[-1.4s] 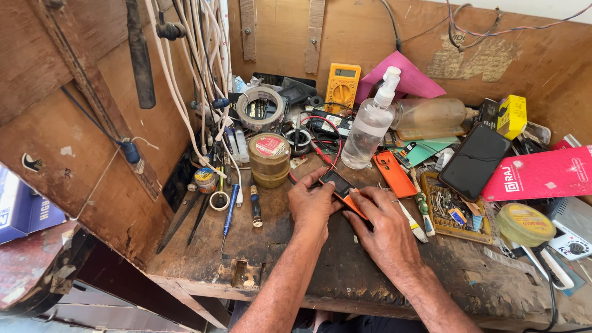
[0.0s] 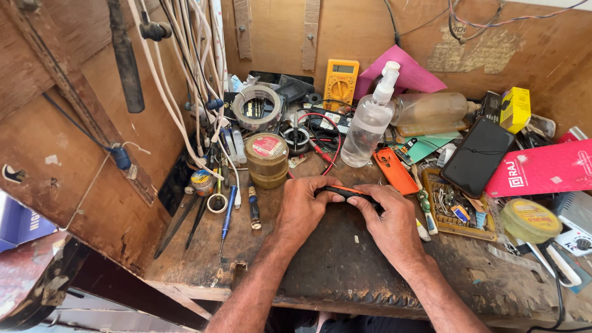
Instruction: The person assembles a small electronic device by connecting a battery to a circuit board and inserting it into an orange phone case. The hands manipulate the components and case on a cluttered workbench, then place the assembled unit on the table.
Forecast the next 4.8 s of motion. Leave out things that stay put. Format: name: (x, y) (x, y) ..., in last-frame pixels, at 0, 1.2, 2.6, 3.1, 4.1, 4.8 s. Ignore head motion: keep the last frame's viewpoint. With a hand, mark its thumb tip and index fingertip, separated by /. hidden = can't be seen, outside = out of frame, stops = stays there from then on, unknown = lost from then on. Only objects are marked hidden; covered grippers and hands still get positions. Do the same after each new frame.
small black and orange phone body: (348, 194) (345, 190) (352, 173) (353, 177) (348, 180) (359, 174)
left hand: (338, 193)/(337, 182) (340, 192)/(342, 180) (332, 177)/(339, 164) (337, 179)/(339, 168) (341, 184)/(343, 176) (351, 187)/(341, 160)
right hand: (353, 202)/(359, 191) (357, 192)/(356, 186) (358, 177)/(361, 164) (361, 178)/(361, 166) (357, 184)/(360, 179) (363, 177)/(368, 166)

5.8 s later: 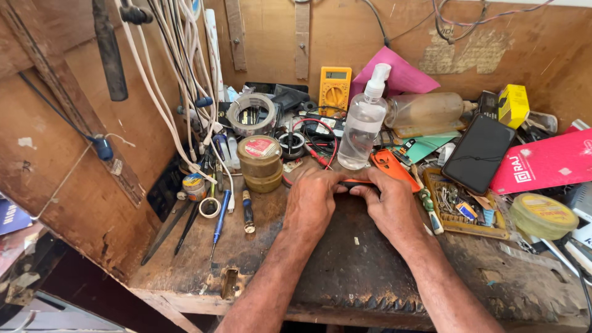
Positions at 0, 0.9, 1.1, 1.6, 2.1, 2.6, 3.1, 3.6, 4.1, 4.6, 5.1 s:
small black and orange phone body: (353, 186) (352, 178) (348, 177) (354, 179) (352, 182) (347, 163) (361, 169) (356, 169) (355, 169) (337, 166) (343, 174)
left hand: (332, 185)/(345, 174) (335, 177)/(334, 160) (324, 177)/(326, 166) (334, 182)/(333, 160) (333, 183)/(336, 167) (327, 168)/(323, 162) (339, 178)/(340, 175) (342, 188)/(342, 174) (344, 192)/(342, 179) (334, 179)/(334, 172) (335, 179)/(330, 164)
right hand: (358, 189)/(352, 174) (361, 184)/(366, 179) (360, 182)/(369, 177) (356, 183)/(360, 171) (355, 185)/(359, 177) (361, 171)/(382, 147) (378, 163)/(384, 155) (362, 173)/(356, 170) (358, 175)/(354, 172) (342, 188)/(345, 169) (358, 182)/(365, 168)

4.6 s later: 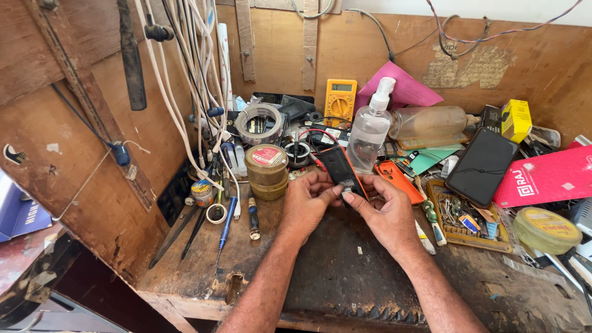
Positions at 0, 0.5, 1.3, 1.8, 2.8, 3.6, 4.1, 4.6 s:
small black and orange phone body: (343, 176) (350, 183) (349, 191) (355, 194) (356, 191) (354, 190) stops
left hand: (340, 188)/(340, 182) (341, 188)/(337, 173) (341, 194)/(339, 180) (350, 196)/(351, 186) (346, 192)/(343, 179) (340, 193)/(337, 175) (326, 186)/(331, 177) (333, 186)/(332, 175)
right hand: (348, 197)/(352, 179) (364, 192)/(371, 178) (359, 198)/(365, 185) (358, 201)/(363, 188) (364, 198)/(372, 189) (365, 197)/(371, 187) (370, 192)/(378, 178) (379, 188)/(384, 186)

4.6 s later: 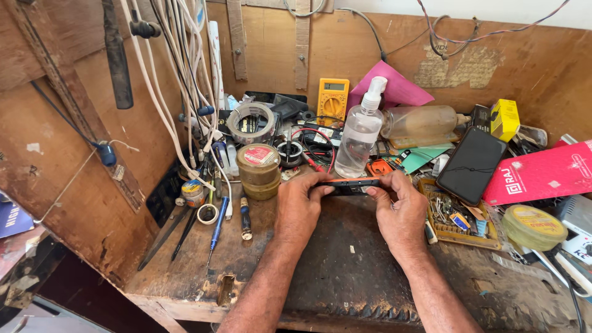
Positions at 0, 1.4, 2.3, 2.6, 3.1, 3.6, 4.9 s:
small black and orange phone body: (350, 186) (349, 192) (348, 189) (348, 190) (354, 186) (355, 189) (332, 181)
left hand: (328, 186)/(327, 175) (338, 191)/(337, 178) (334, 188)/(334, 176) (330, 189)/(331, 182) (331, 184)/(333, 178) (335, 197)/(333, 185) (329, 176)/(324, 164)
right hand: (374, 188)/(378, 186) (354, 199)/(359, 185) (351, 199)/(360, 182) (358, 194)/(359, 184) (372, 180)/(378, 163) (375, 179)/(379, 162) (395, 181)/(401, 173)

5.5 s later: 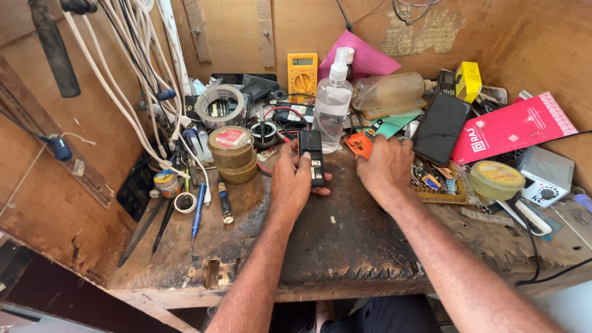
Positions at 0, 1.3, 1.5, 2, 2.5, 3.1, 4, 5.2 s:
orange phone back cover: (365, 148) (320, 151) (318, 155) (313, 152) (312, 152) (330, 154) (340, 153) (305, 157)
right hand: (359, 162)/(377, 146) (321, 161)/(325, 139) (316, 169)/(322, 142) (310, 170)/(329, 138) (310, 170)/(322, 139) (330, 163)/(337, 147) (335, 166)/(346, 144) (315, 173)/(335, 166)

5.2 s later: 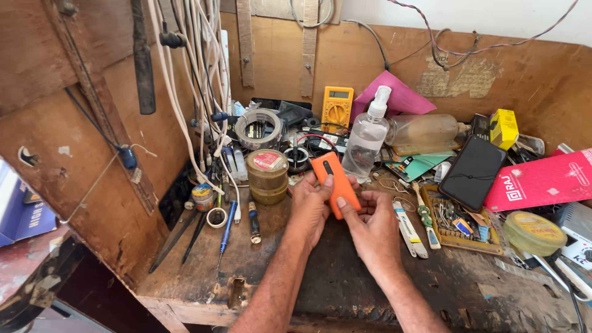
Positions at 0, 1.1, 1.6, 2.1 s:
small black and orange phone body: (334, 187) (325, 193) (315, 180) (318, 180)
orange phone back cover: (335, 185) (326, 193) (320, 179) (325, 179)
left hand: (331, 175)/(339, 170) (343, 182)/(320, 169) (327, 187)/(312, 167) (339, 189)/(327, 164)
right hand: (342, 201)/(362, 197) (331, 215)/(346, 206) (351, 200)/(357, 199) (359, 199)/(362, 199)

